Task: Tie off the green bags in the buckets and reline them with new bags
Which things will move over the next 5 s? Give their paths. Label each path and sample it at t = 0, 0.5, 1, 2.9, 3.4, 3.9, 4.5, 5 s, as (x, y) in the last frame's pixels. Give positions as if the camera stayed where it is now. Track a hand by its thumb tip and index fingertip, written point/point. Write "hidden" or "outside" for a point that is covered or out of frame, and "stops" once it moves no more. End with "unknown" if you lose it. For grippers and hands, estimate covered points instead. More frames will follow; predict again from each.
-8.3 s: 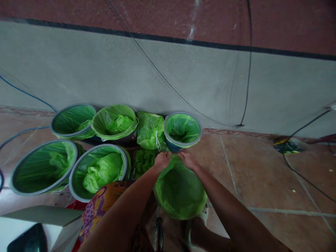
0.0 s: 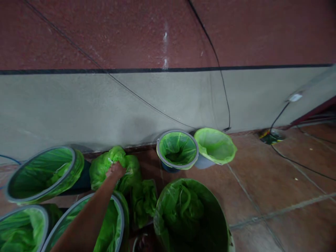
white bucket with green liner: (213, 149) (213, 149) (212, 148) (217, 159) stops
green drawstring bag with contents: hidden (188, 209) (188, 209) (193, 218) (192, 217) (190, 215) (195, 231) (195, 231)
small blue bucket with grey rim and green liner: (177, 150) (176, 151) (168, 154) (172, 157) stops
left hand: (128, 167)/(123, 164) (165, 157)/(164, 159) (155, 161)/(156, 162) unknown

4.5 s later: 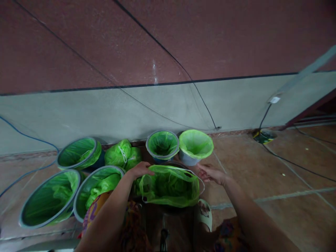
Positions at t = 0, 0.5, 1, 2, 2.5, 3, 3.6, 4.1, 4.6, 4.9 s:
green drawstring bag with contents: (170, 186) (169, 187) (169, 184) (176, 181) (174, 182) (175, 181) (175, 180) (174, 180) (176, 182) (175, 182)
left hand: (154, 173)/(154, 172) (153, 168)/(152, 171) (153, 159)/(153, 164) (152, 190)/(154, 186) (145, 177)/(147, 179) (144, 173)/(145, 173) (148, 173)/(149, 173) stops
right hand: (196, 166)/(196, 170) (187, 172)/(190, 177) (187, 167)/(187, 169) (201, 169)/(203, 166) unknown

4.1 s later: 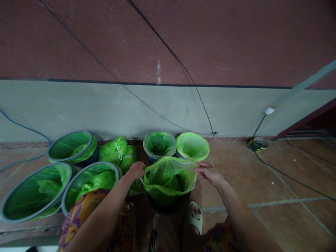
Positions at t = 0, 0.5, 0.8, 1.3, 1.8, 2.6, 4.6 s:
green drawstring bag with contents: (169, 181) (171, 182) (170, 183) (171, 182) (170, 182) (166, 186) (168, 188)
left hand: (144, 172)/(145, 172) (142, 172)/(145, 171) (142, 173)/(145, 171) (141, 172)/(144, 171) (142, 169)/(145, 167) (163, 157)/(164, 146) (172, 166)/(173, 175)
right hand: (196, 170)/(195, 165) (205, 171)/(204, 171) (200, 174)/(204, 177) (199, 171)/(201, 172) (203, 171)/(204, 168) (203, 154)/(202, 155) (173, 172)/(173, 169)

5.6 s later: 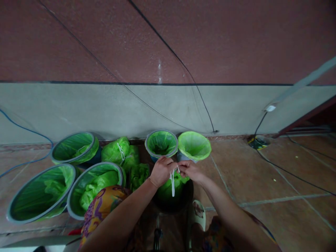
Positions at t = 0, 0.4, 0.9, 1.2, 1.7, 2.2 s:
left hand: (176, 167)/(175, 170) (168, 167)/(167, 172) (182, 177)/(179, 177) (180, 171)/(178, 173) (176, 170)/(173, 168) (173, 169)/(179, 167)
right hand: (176, 167)/(175, 170) (188, 166)/(187, 170) (176, 168)/(181, 174) (178, 161)/(178, 168) (176, 176)/(176, 175) (177, 169)/(174, 171)

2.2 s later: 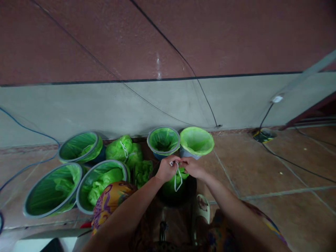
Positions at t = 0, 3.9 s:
green drawstring bag with contents: (175, 181) (97, 138)
loose crumpled green bags: (143, 173) (140, 166)
left hand: (175, 164)/(181, 162) (100, 138)/(102, 138)
right hand: (180, 165)/(177, 167) (137, 173)/(137, 174)

